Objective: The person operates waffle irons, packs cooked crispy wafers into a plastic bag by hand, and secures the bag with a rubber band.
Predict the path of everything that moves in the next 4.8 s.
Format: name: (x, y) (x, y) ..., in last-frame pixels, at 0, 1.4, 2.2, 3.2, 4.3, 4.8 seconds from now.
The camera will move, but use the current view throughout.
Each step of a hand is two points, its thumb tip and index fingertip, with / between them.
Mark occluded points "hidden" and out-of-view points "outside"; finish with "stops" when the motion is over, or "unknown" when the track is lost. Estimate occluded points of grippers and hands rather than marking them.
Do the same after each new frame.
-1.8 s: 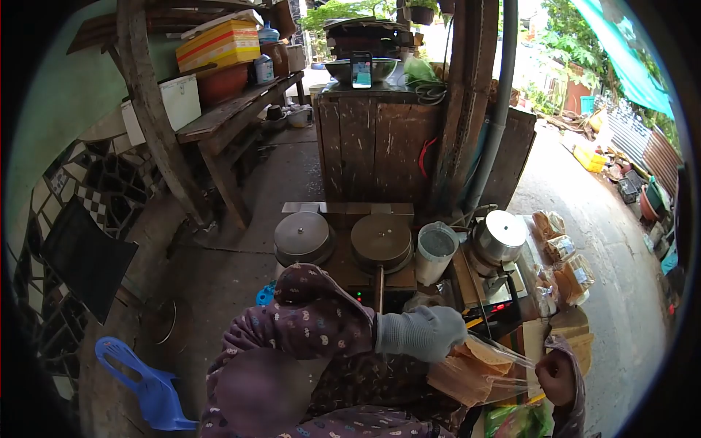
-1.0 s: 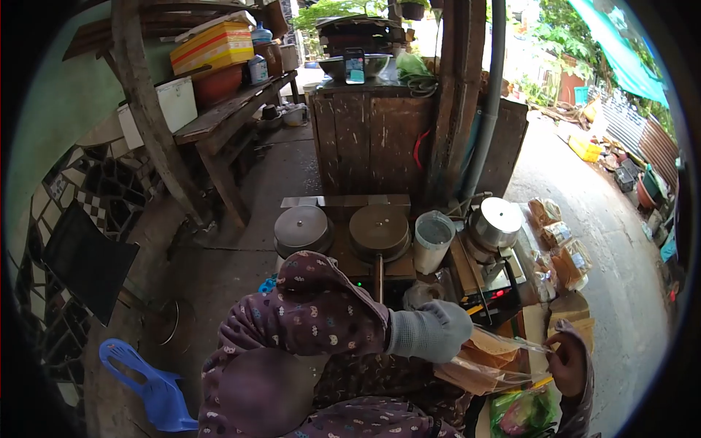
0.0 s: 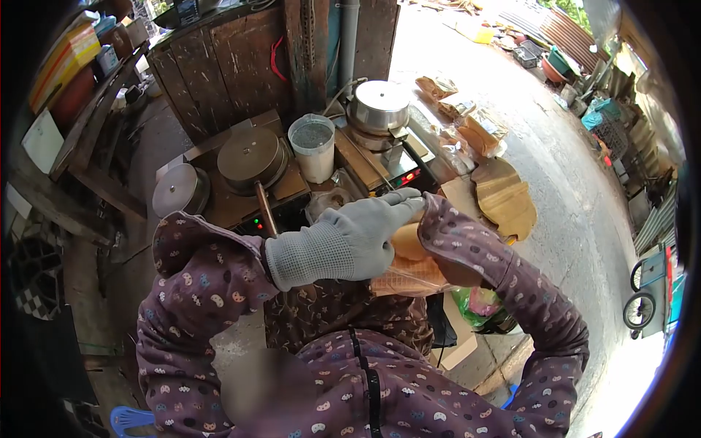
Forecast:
clear plastic bag of wafers: (410, 263) (405, 279) (403, 268) (411, 262) stops
left hand: (381, 241)/(427, 194) (393, 248)/(432, 201) (371, 235)/(411, 190) (373, 244)/(410, 193) (380, 253)/(419, 206) (375, 243)/(415, 197)
right hand: (431, 240)/(421, 228) (426, 253)/(422, 229) (474, 259)/(476, 239) (503, 228)/(500, 210) (485, 256)/(501, 236) (488, 276)/(502, 256)

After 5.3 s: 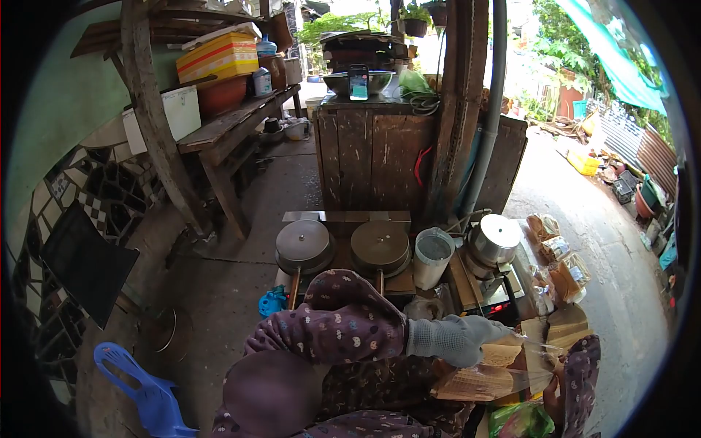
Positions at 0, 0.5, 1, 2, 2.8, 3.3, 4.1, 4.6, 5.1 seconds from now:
clear plastic bag of wafers: (485, 370) (485, 371) (484, 372) (486, 374) (484, 376) (487, 378) (484, 379) (484, 377) (500, 367)
left hand: (472, 352)/(511, 327) (471, 352)/(510, 326) (472, 354)/(508, 331) (469, 356)/(508, 331) (469, 356)/(486, 352) (479, 353)/(501, 346) (488, 353)/(501, 356) (496, 347)/(514, 351) (515, 339)/(528, 341)
right hand: (535, 396)/(551, 383) (534, 398)/(550, 385) (538, 390)/(553, 376) (558, 356)/(562, 348) (559, 364)/(564, 352) (559, 367)/(562, 362) (556, 369)/(559, 364) (559, 366)/(562, 360) (592, 358)/(603, 341)

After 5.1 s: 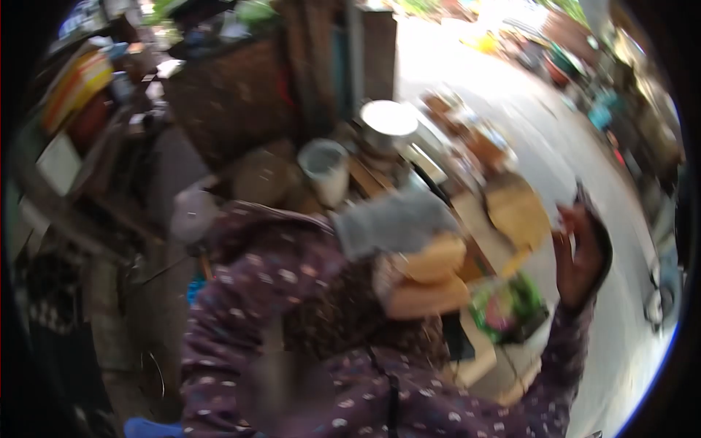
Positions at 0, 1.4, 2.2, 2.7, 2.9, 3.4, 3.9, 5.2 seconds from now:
clear plastic bag of wafers: (427, 276) (438, 272) (448, 288) (437, 293) (433, 294) (433, 288) (423, 291) (433, 313)
left hand: (435, 236)/(454, 232) (400, 228)/(428, 228) (420, 274)/(422, 275) (394, 265)/(402, 258) (390, 257)/(417, 249) (388, 254)/(428, 240) (391, 270)/(420, 251) unknown
right hand: (550, 237)/(558, 213) (510, 294)/(512, 279) (481, 277)/(480, 265) (471, 278)/(477, 257) (480, 279)/(481, 263) (515, 287)/(521, 283) (512, 256)/(514, 262) (510, 265)/(509, 263)

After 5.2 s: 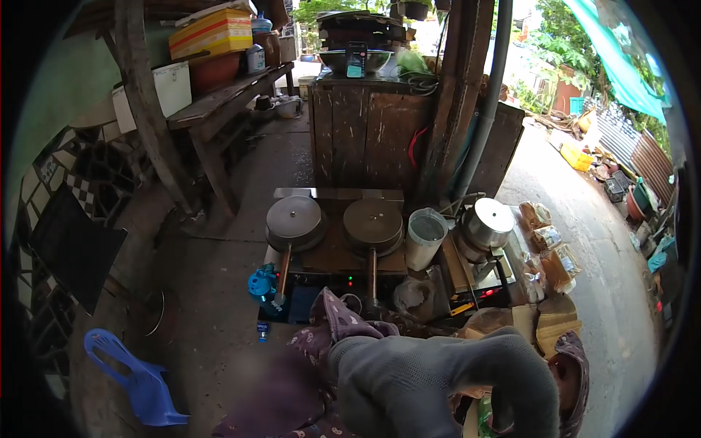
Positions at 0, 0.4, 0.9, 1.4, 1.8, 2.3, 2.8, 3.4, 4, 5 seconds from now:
clear plastic bag of wafers: (478, 385) (476, 387) (475, 365) (475, 362) (475, 362) (473, 363) (491, 358) (494, 362) (488, 368) (482, 375)
left hand: outside outside (501, 329)/(479, 316) (478, 316)/(479, 312) (480, 315)/(477, 314) (474, 329)/(477, 325) (484, 313)/(495, 316) (500, 326)/(507, 327) (507, 350)/(515, 335) (501, 358)/(500, 350)
right hand: (551, 364)/(550, 362) (552, 367)/(552, 363) (553, 371)/(553, 369) (556, 369)/(557, 365) (556, 385)/(548, 375) (560, 376)/(557, 353) (561, 374)/(557, 368) (519, 370)/(526, 356) (516, 366)/(525, 361) (500, 367)/(510, 350)

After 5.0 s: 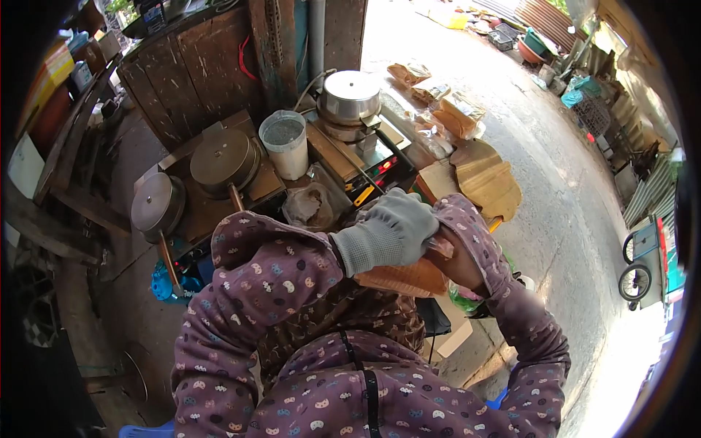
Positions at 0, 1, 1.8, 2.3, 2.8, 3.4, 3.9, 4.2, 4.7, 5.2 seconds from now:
clear plastic bag of wafers: (405, 272) (356, 253) (372, 252) (370, 254) (369, 253) (374, 264) (324, 281) (291, 287) (270, 277) (273, 277)
left hand: (419, 242)/(413, 233) (350, 260)/(349, 246) (343, 248)/(345, 237) (343, 243)/(345, 232) (332, 249)/(333, 237) (345, 268)/(340, 247) (291, 286)/(303, 271) (241, 323)/(259, 288) (230, 321)/(243, 273) (233, 316)/(249, 272)
right hand: (422, 254)/(426, 229) (409, 247)/(406, 240) (399, 242)/(400, 221) (393, 239)/(393, 218) (393, 239)/(393, 225) (387, 264)/(385, 253) (356, 289)/(352, 263) (337, 203)/(333, 186) (307, 209)/(308, 204) (288, 185)/(291, 181)

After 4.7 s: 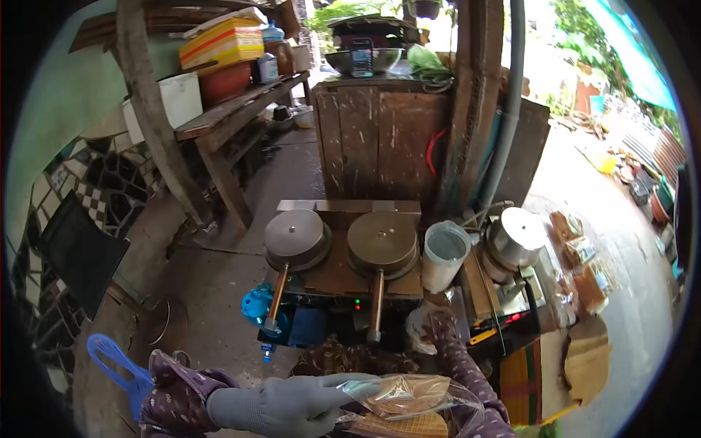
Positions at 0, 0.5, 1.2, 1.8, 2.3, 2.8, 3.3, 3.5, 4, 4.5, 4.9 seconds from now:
clear plastic bag of wafers: (407, 405) (409, 406) (412, 401) (409, 407) (416, 416) (420, 408) (418, 414) (411, 417) (412, 426) (412, 437) outside
white paper label with red print: hidden hidden hidden hidden (462, 295) (454, 297) (449, 293) (455, 289) (437, 379) (425, 426) outside
white paper label with red print: hidden hidden hidden hidden (458, 300) (438, 321) (438, 321) (438, 321) (438, 321) (438, 321) hidden
left hand: (337, 416)/(386, 390) (342, 412)/(391, 392) (351, 408)/(396, 387) (357, 410)/(391, 383) (343, 416)/(378, 395) (347, 416)/(385, 395) (347, 416)/(378, 397) (347, 415)/(383, 391) (370, 403)/(419, 372) (379, 410)/(430, 371) (387, 418)/(433, 373)
right hand: (428, 324)/(431, 320) (424, 295)/(428, 292) (423, 298)/(428, 298) (443, 323)/(448, 324) (471, 291)/(471, 298) (444, 306)/(454, 310) (458, 291)/(455, 296) (466, 288)/(462, 291) (468, 375)/(456, 370) (436, 413)/(438, 408) (425, 433)/(430, 427)

